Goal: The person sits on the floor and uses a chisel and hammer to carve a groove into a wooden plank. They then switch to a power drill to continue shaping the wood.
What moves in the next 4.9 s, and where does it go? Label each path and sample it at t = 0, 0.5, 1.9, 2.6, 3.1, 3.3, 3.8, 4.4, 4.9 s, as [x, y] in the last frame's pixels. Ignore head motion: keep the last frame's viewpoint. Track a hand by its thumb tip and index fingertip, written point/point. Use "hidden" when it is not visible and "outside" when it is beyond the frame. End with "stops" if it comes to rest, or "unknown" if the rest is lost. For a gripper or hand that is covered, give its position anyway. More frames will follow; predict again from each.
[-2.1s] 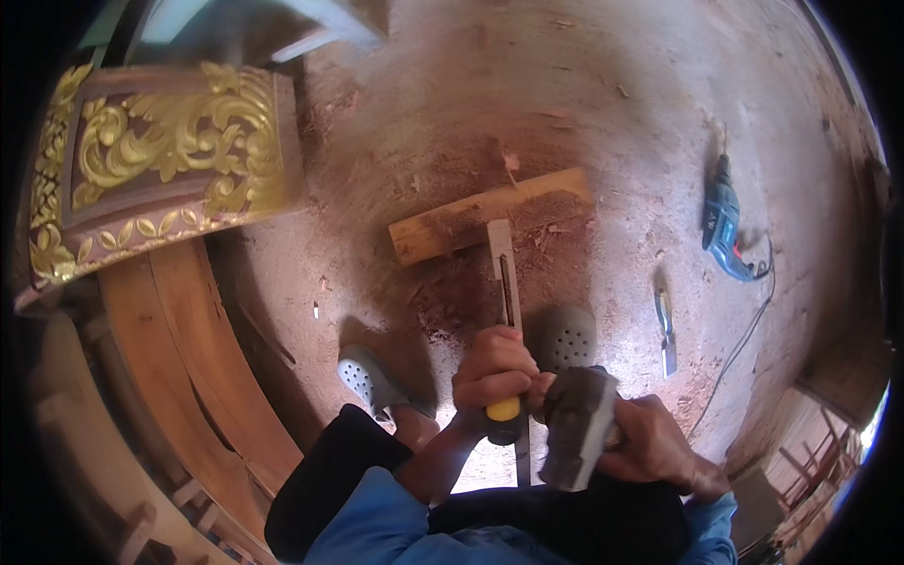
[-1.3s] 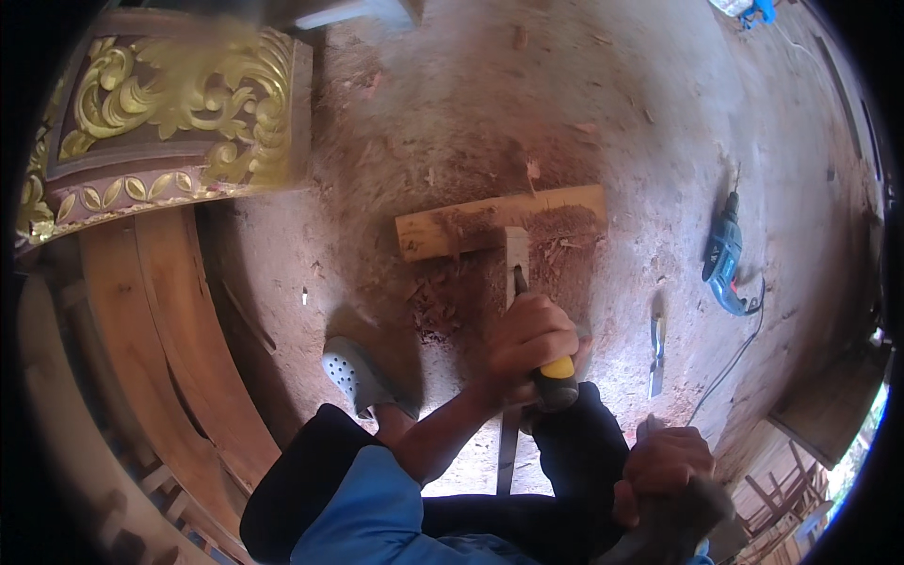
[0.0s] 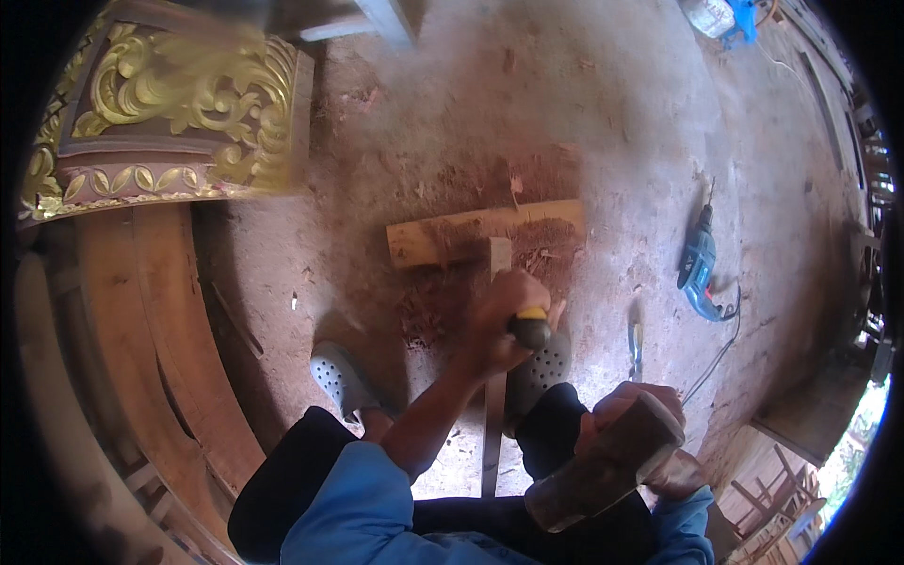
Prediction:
narrow chisel with yellow and black handle: [527, 322] [515, 361] [497, 370] [504, 289] [367, 357] [373, 340] [418, 349] [434, 369] [474, 431]
steel hammer with wooden handle: [607, 460] [657, 383] [570, 413] [528, 377] [600, 318] [596, 331] [594, 328] [599, 334] [627, 398]
left hand: [557, 313]/[544, 307] [550, 360]/[542, 361] [548, 363]/[521, 367] [534, 278]/[524, 278] [383, 343]/[366, 340] [376, 317]/[360, 312] [379, 340]/[396, 278] [454, 358]/[432, 354] [526, 441]/[499, 428]
right hand: [578, 433]/[594, 414] [595, 398]/[614, 365] [559, 431]/[571, 380] [544, 388]/[561, 361] [599, 345]/[610, 342] [595, 357]/[604, 352] [586, 349]/[596, 342] [593, 357]/[602, 352] [596, 426]/[610, 399]

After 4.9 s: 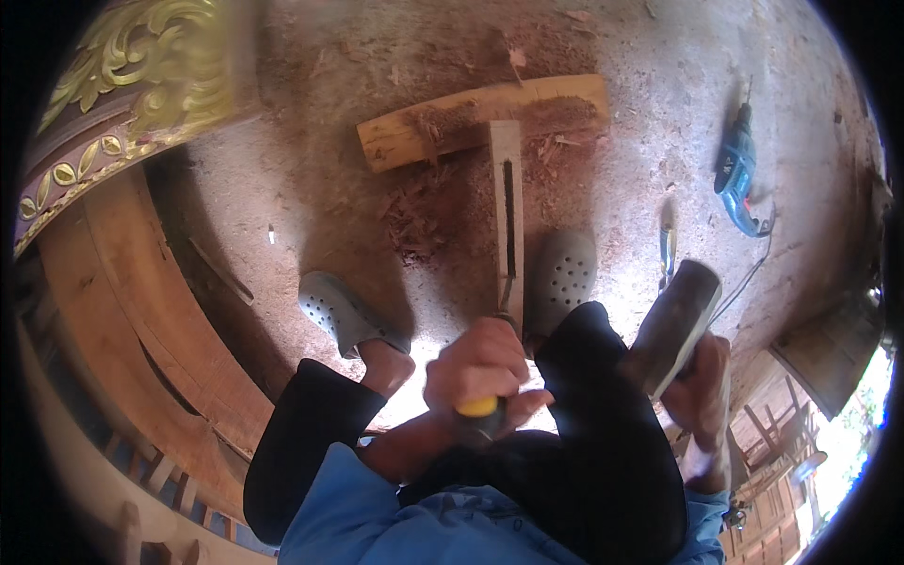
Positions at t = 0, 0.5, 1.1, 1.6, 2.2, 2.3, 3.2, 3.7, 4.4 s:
narrow chisel with yellow and black handle: [484, 388] [477, 376] [456, 356] [466, 361] [484, 365] [488, 362] [495, 363] [496, 358] [507, 149]
steel hammer with wooden handle: [672, 332] [446, 502] [419, 521] outside [434, 562] [471, 414] [485, 429] [447, 548] [601, 277]
left hand: [552, 397]/[517, 385] [528, 382]/[497, 375] [497, 360]/[464, 352] [510, 364]/[487, 361] [533, 378]/[509, 356] [535, 369]/[515, 357] [542, 359]/[520, 357] [551, 352]/[528, 342] [557, 159]/[533, 175]
right hand: [635, 366]/[652, 330] [529, 480]/[514, 460] [515, 503]/[507, 486] [516, 470]/[512, 451] [528, 481]/[531, 481] [545, 406]/[556, 395] [547, 435]/[560, 427] [530, 500]/[523, 492] [603, 324]/[616, 300]

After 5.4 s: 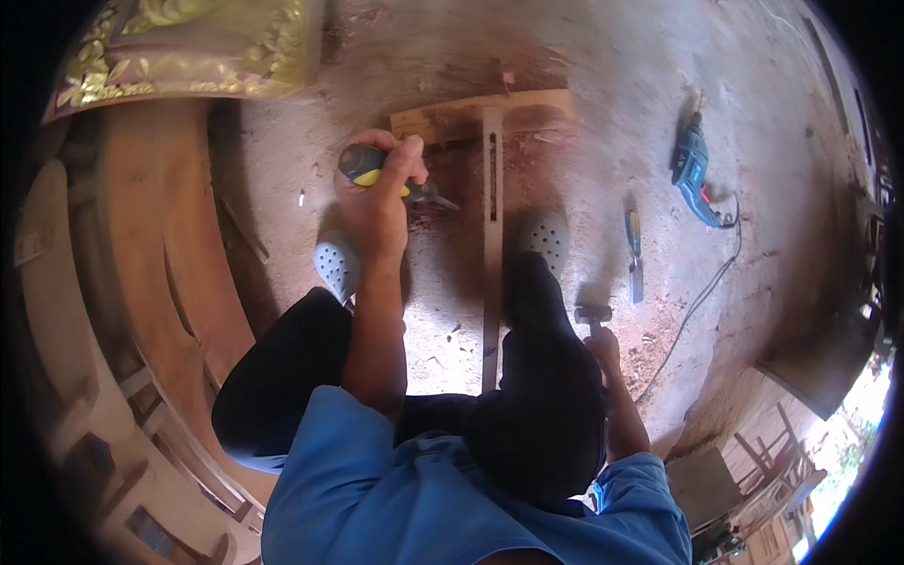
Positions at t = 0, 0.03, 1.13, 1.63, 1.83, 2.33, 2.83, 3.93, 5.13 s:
narrow chisel with yellow and black handle: [391, 177] [396, 178] [439, 187] [436, 220] hidden hidden hidden [493, 216] [410, 202]
steel hammer with wooden handle: [593, 318] [594, 317] [605, 277] [565, 116] [424, 227] [463, 238] [466, 235] [597, 295] [590, 300]
left hand: [412, 141]/[392, 144] [415, 142]/[396, 144] [471, 172]/[458, 177] [464, 215]/[449, 205] [458, 212]/[445, 190] [497, 218]/[485, 194] [497, 211]/[488, 196] [532, 219]/[515, 219] [422, 156]/[416, 170]
right hand: [587, 339]/[596, 336] [587, 339]/[596, 336] [596, 304]/[601, 305] [556, 214]/[563, 152] [482, 242]/[473, 195] [511, 233]/[494, 201] [514, 244]/[511, 215] [587, 321]/[590, 323] [579, 323]/[595, 317]

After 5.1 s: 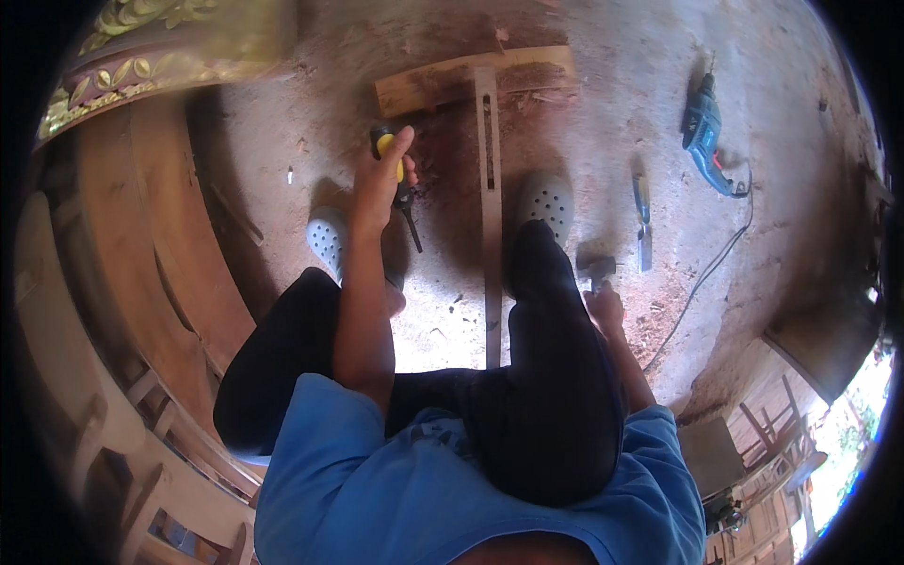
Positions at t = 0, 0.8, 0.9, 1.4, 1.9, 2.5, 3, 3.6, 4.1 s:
narrow chisel with yellow and black handle: [397, 181] [377, 190] [358, 212] stops
steel hammer with wooden handle: [596, 273] [596, 255] [596, 255] [596, 255] [601, 276] [622, 218] [627, 83] [509, 181] [625, 223]
wide-blade chisel with dark handle: [643, 220] [625, 201] [589, 170] [380, 151] [401, 141] [408, 145] [446, 162] [416, 109] [399, 80]
left hand: [409, 130]/[404, 144] [389, 162]/[366, 165] [421, 144]/[406, 136] [307, 113]/[330, 112] [372, 115]/[370, 90] [447, 132]/[434, 135] [492, 161]/[473, 162] [477, 174]/[483, 169] [304, 51]/[372, 18]
right hand: [585, 294]/[601, 287] [636, 194]/[651, 177] [629, 181]/[642, 156] [616, 206]/[626, 207] [588, 301]/[600, 295] [612, 249]/[614, 251] [617, 166]/[613, 117] [544, 204]/[545, 181] [614, 249]/[617, 255]

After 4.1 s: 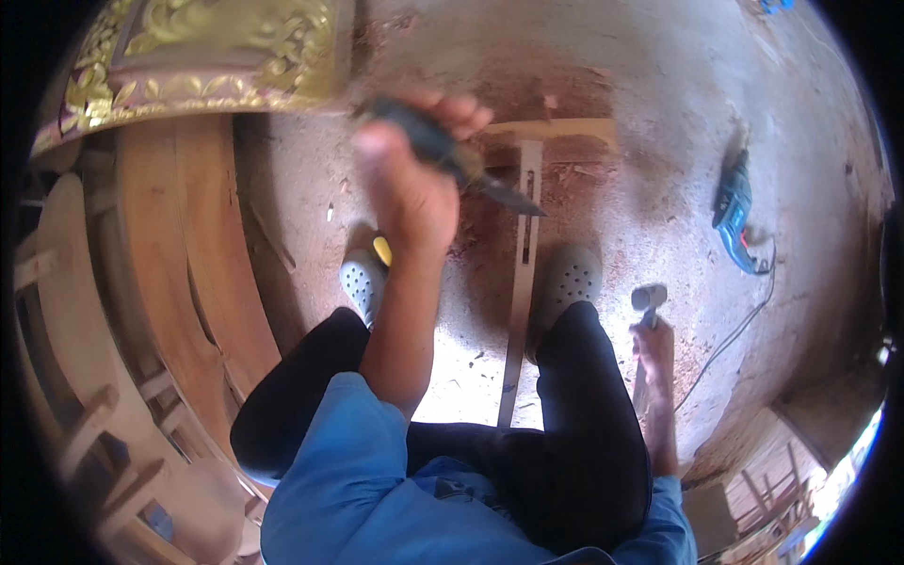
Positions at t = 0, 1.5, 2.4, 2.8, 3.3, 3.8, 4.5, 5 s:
steel hammer with wooden handle: [648, 302] [644, 451] [565, 346] [644, 446] [638, 453] [550, 331] [583, 401] [614, 452]
wide-blade chisel with dark handle: [452, 155] [549, 321] [535, 297] [542, 325] [550, 316] [529, 290] [528, 322] [539, 325]
left hand: [367, 137]/[433, 97] [586, 336]/[575, 330] [573, 314]/[555, 303] [579, 338]/[567, 335] [584, 332]/[572, 324] [563, 308]/[549, 302] [560, 320]/[549, 316] [569, 326]/[558, 323]
right hand: [634, 325]/[637, 331] [611, 397]/[627, 378] [583, 356]/[594, 347] [616, 403]/[642, 399] [599, 382]/[617, 379] [577, 349]/[590, 343] [595, 390]/[598, 369] [609, 407]/[612, 389]

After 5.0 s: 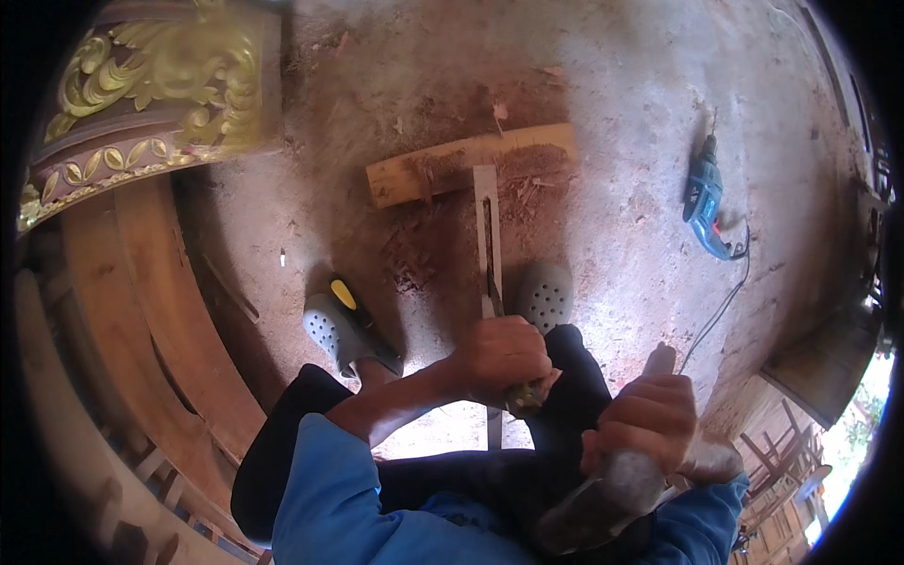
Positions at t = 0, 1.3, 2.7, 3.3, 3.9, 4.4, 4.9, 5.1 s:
steel hammer with wooden handle: [605, 499] [585, 456] [620, 509] [550, 396] [544, 414] [532, 367] [537, 368] [581, 512]
wide-blade chisel with dark handle: [514, 367] [509, 362] [515, 353] [507, 343] [505, 349] [500, 332] [496, 318] [503, 319]
left hand: [545, 363]/[534, 364] [538, 361]/[529, 357] [550, 360]/[538, 362] [543, 343]/[530, 343] [542, 347]/[527, 340] [535, 321]/[525, 324] [536, 312]/[524, 310] [537, 317]/[525, 318]
right hand: [596, 448]/[597, 436] [584, 426]/[589, 412] [583, 448]/[588, 435] [567, 397]/[581, 381] [558, 404]/[574, 395] [563, 389]/[573, 375] [554, 378]/[571, 370] [559, 423]/[579, 414]

